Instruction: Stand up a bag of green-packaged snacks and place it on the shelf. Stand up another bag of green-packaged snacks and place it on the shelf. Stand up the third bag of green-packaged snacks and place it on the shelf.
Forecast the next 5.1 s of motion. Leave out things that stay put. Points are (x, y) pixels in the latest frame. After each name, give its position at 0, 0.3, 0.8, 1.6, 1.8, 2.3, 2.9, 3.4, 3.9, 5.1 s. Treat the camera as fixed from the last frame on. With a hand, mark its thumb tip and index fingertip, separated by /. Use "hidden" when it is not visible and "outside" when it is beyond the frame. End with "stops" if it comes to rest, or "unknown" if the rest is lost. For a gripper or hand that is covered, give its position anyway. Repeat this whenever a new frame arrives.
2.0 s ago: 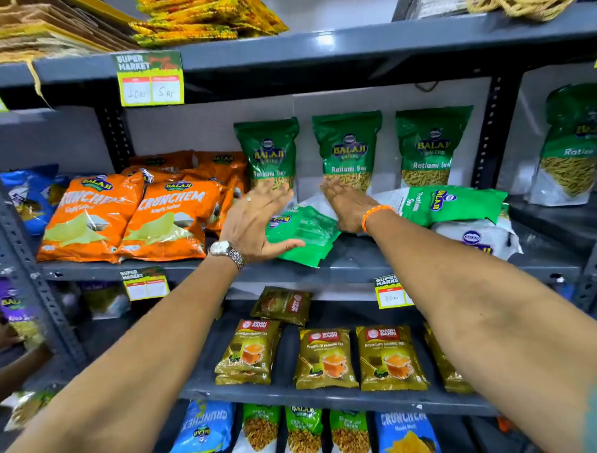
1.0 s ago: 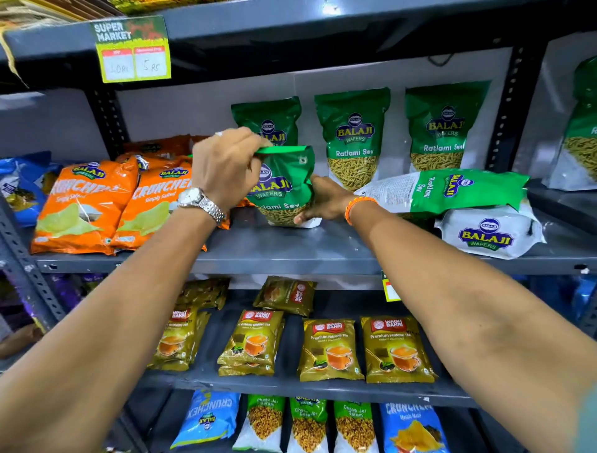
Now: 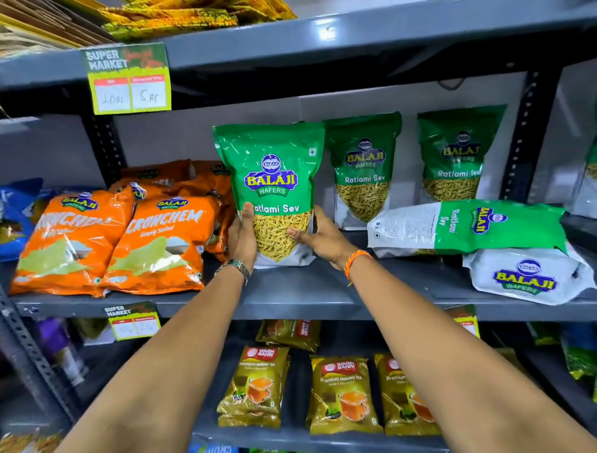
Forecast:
green Balaji Ratlami Sev bag: (274, 194) (259, 204) (250, 207) (246, 210) stops
green Balaji Ratlami Sev bag: (462, 227) (462, 227) (462, 227) (461, 228) (470, 227) (429, 212) (386, 188) (381, 188) (371, 197) (374, 194)
green Balaji Ratlami Sev bag: (525, 269) (525, 269) (525, 269) (525, 269) (525, 269) (525, 269) (525, 269) (525, 269) (525, 269) (519, 254)
left hand: (249, 204)/(258, 208) (230, 214)/(242, 220) (218, 221)/(224, 231) (430, 272)/(393, 203) (426, 266)/(407, 211) (405, 264)/(382, 220) (385, 248)/(361, 224) (383, 252)/(356, 224) (370, 268)/(345, 239) (528, 226)/(511, 249)
right hand: (289, 235)/(298, 215) (273, 244)/(287, 217) (269, 254)/(284, 225) (527, 270)/(508, 206) (537, 249)/(525, 227) (453, 160)/(441, 154) (418, 164)/(440, 165) (383, 219)/(398, 197) (379, 234)/(404, 208) (524, 222)/(545, 223)

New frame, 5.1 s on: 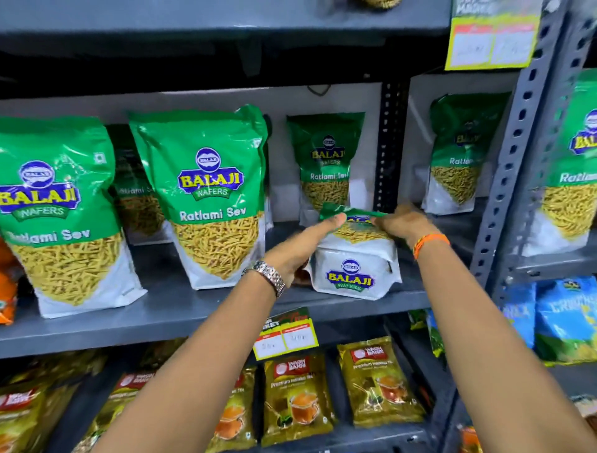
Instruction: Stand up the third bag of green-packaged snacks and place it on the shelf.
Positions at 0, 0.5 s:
green Balaji Ratlami Sev bag: (353, 250) (366, 212)
left hand: (350, 224)/(347, 246) (354, 240)/(323, 211)

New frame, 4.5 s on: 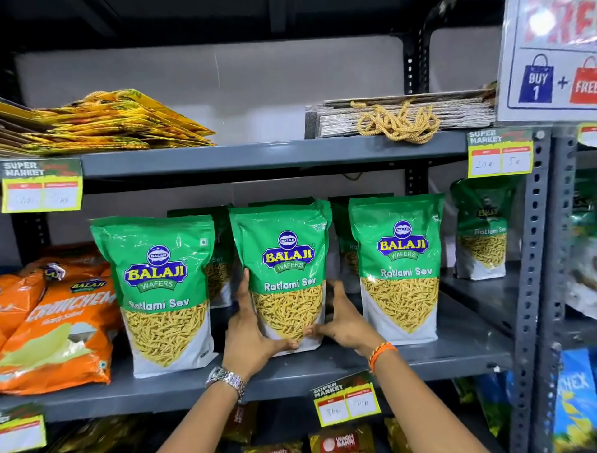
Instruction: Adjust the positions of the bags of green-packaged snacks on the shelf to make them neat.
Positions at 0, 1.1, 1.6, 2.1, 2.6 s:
left hand: (301, 346)/(244, 269) (203, 356)/(120, 303) (175, 366)/(123, 289) (178, 361)/(126, 288) (178, 361)/(124, 287)
right hand: (301, 332)/(324, 285) (257, 338)/(292, 294) (187, 346)/(220, 305) (191, 343)/(215, 308) (187, 345)/(213, 310)

